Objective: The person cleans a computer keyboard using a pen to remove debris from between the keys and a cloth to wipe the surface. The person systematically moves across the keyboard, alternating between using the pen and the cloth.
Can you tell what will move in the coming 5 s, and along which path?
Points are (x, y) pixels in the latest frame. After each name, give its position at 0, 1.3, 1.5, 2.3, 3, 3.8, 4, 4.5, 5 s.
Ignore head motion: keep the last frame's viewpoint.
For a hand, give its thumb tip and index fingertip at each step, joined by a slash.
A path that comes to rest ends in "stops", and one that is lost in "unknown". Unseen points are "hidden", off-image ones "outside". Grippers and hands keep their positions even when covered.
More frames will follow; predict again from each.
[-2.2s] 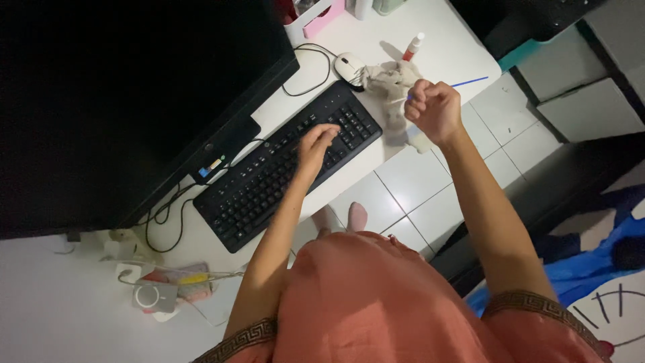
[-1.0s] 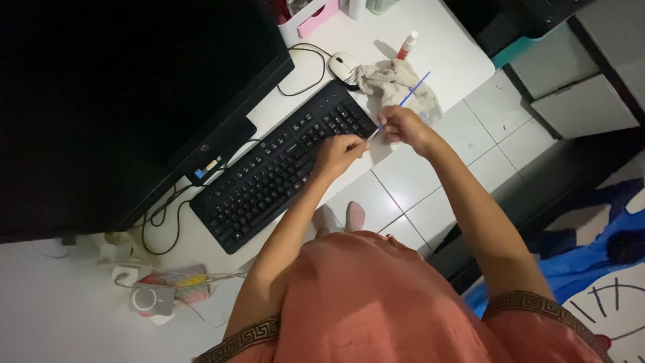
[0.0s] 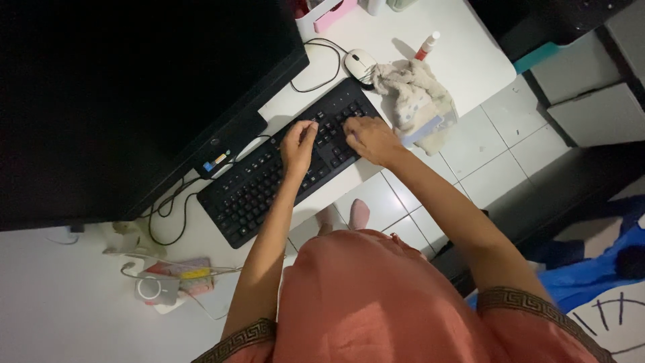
thin blue brush pen: hidden (379, 109) (359, 109) (379, 93) (397, 79) (395, 89) (397, 95) (408, 104) (430, 113)
left hand: (315, 125)/(314, 123) (314, 129)/(316, 127) (310, 130)/(314, 128) (311, 129)/(314, 126) (314, 127)/(316, 124) (320, 128)/(323, 125) (326, 128)/(328, 124) (338, 131)/(340, 127) (382, 137)/(385, 134)
right hand: (345, 136)/(348, 133) (360, 103)/(352, 117) (342, 114)/(341, 119) (348, 119)/(353, 119) (382, 78)/(377, 90) (381, 114)/(383, 98) (382, 115)/(383, 111) (394, 104)/(392, 120) (411, 117)/(411, 126)

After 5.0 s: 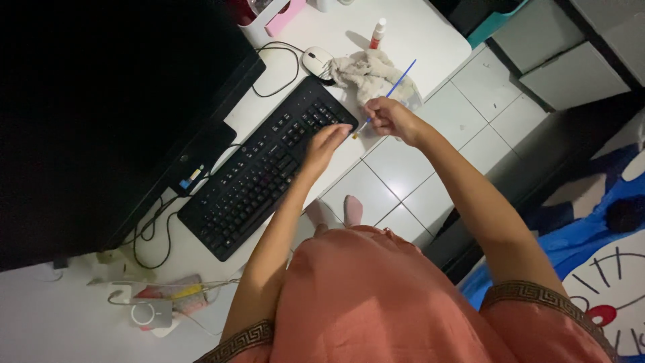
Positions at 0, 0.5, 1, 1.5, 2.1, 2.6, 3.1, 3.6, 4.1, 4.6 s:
thin blue brush pen: (386, 98) (388, 117) (351, 148) (345, 152) (357, 146) (353, 144) (339, 110) (258, 128) (256, 135) (258, 137)
off-white cleaning cloth: (379, 81) (379, 81) (379, 81) (379, 81) (379, 81) (379, 81) (379, 81) (363, 82) (312, 109) (346, 132)
left hand: (347, 129)/(350, 126) (316, 123)/(323, 132) (306, 126)/(311, 125) (307, 125)/(311, 124) (306, 126)/(309, 124) (301, 128)/(305, 126) (334, 130)/(330, 110) (263, 136)/(269, 140) (275, 144)/(257, 151) (277, 146)/(259, 152)
right hand: (368, 104)/(371, 113) (366, 114)/(364, 121) (342, 149)/(336, 152) (334, 152)/(334, 150) (350, 144)/(354, 140) (343, 143)/(345, 139) (323, 116)/(323, 112) (369, 101)/(373, 78) (287, 129)/(275, 107) (332, 159)/(322, 149)

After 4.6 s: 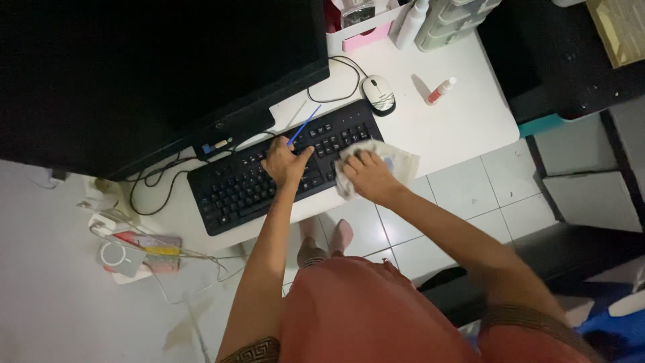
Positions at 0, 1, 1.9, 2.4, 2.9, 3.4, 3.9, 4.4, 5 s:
thin blue brush pen: (296, 135) (300, 138) (304, 139) (314, 173) (330, 180) (326, 159) (327, 160) (339, 165) (352, 172)
off-white cleaning cloth: (379, 164) (388, 165) (438, 171) (414, 168) (419, 211) (350, 195) (415, 167) (385, 172) (412, 165)
left hand: (310, 150)/(291, 150) (310, 149)/(292, 150) (309, 150)/(293, 152) (318, 198)/(300, 178) (313, 200)/(320, 174) (307, 177)/(308, 162) (324, 187)/(312, 164) (323, 184)/(323, 158) (329, 177)/(334, 167)
right hand: (355, 184)/(350, 170) (365, 159)/(377, 147) (442, 165)/(456, 161) (412, 175)/(426, 160) (430, 202)/(439, 193) (341, 206)/(347, 184) (420, 157)/(426, 149) (377, 160)/(384, 142) (398, 173)/(414, 152)

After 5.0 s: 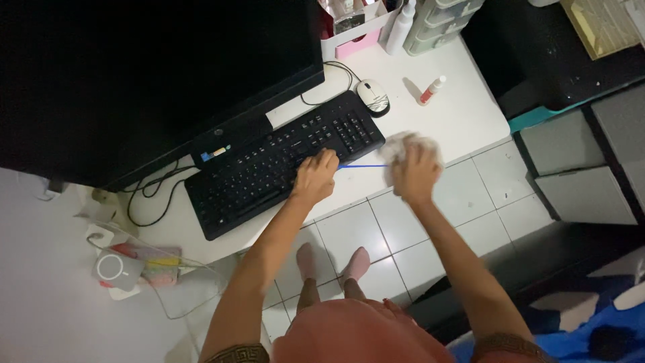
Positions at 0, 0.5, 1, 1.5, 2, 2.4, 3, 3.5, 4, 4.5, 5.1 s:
thin blue brush pen: (350, 166) (346, 156) (347, 168) (429, 59) (413, 41) (387, 25) (377, 30) (331, 95) (208, 201) (178, 214) (161, 218)
off-white cleaning cloth: (408, 155) (406, 156) (462, 132) (472, 130) (436, 130) (427, 96) (479, 98) (495, 156) (435, 129) stops
black computer keyboard: (284, 165) (286, 163) (284, 166) (285, 166) (285, 166) (285, 166) (285, 166) (285, 166) (288, 161) (291, 159) (263, 160)
small red bottle with white cap: (432, 90) (432, 90) (432, 90) (432, 90) (407, 63) (385, 51) stops
left hand: (327, 172)/(332, 162) (326, 172)/(328, 154) (330, 177)/(332, 161) (441, 97)/(424, 78) (419, 65)/(407, 57) (395, 53)/(382, 45) (396, 62)/(376, 45) (335, 102)/(327, 117) (222, 196)/(238, 200) (194, 212)/(192, 207) (163, 213)/(172, 208)
right hand: (395, 165)/(409, 144) (374, 154)/(384, 133) (462, 119)/(485, 108) (482, 116)/(505, 99) (426, 140)/(424, 124) (410, 81)/(415, 66) (471, 87)/(481, 78) (490, 144)/(504, 134) (394, 128)/(403, 112) (365, 115)/(375, 118) (336, 110)/(347, 118)

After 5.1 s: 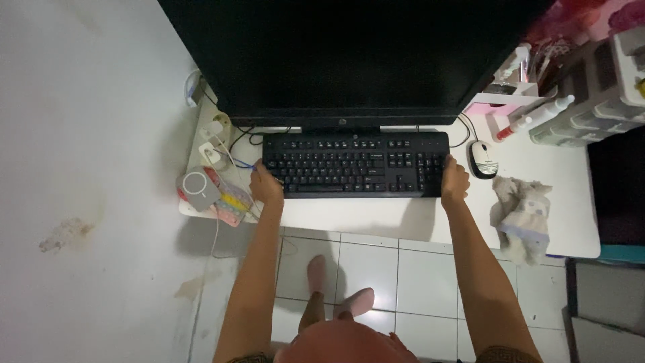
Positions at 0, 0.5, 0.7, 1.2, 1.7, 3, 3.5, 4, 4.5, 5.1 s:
thin blue brush pen: (252, 167) (258, 159) (259, 156) (260, 157) (274, 171) (255, 190) (271, 171) (321, 158) (422, 167) (481, 175)
off-white cleaning cloth: (522, 217) (522, 217) (522, 217) (522, 217) (452, 208) (442, 201) (381, 191) (576, 229) (540, 184) (580, 189)
left hand: (259, 164)/(263, 164) (261, 157)/(262, 154) (264, 155)/(268, 159) (265, 155)/(263, 149) (292, 178)/(291, 170) (271, 188)/(263, 178) (288, 178)/(295, 169) (334, 168)/(343, 162) (432, 178)/(439, 173) (492, 189)/(497, 185)
right hand: (451, 156)/(452, 167) (439, 148)/(449, 154) (437, 150)/(448, 154) (458, 159)/(469, 156) (446, 220)/(466, 204) (432, 212)/(455, 198) (384, 219)/(385, 195) (559, 228)/(588, 232) (532, 184)/(551, 176) (589, 191)/(606, 182)

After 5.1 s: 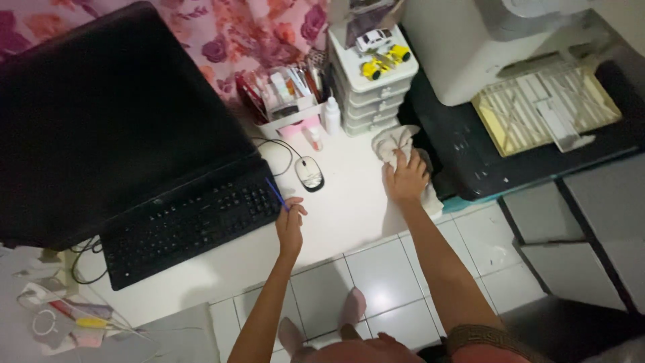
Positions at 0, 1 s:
thin blue brush pen: (281, 200) (339, 167)
off-white cleaning cloth: (403, 159) (478, 171)
left hand: (296, 207)/(301, 201) (337, 176)/(345, 178)
right hand: (389, 167)/(397, 153) (478, 168)/(499, 148)

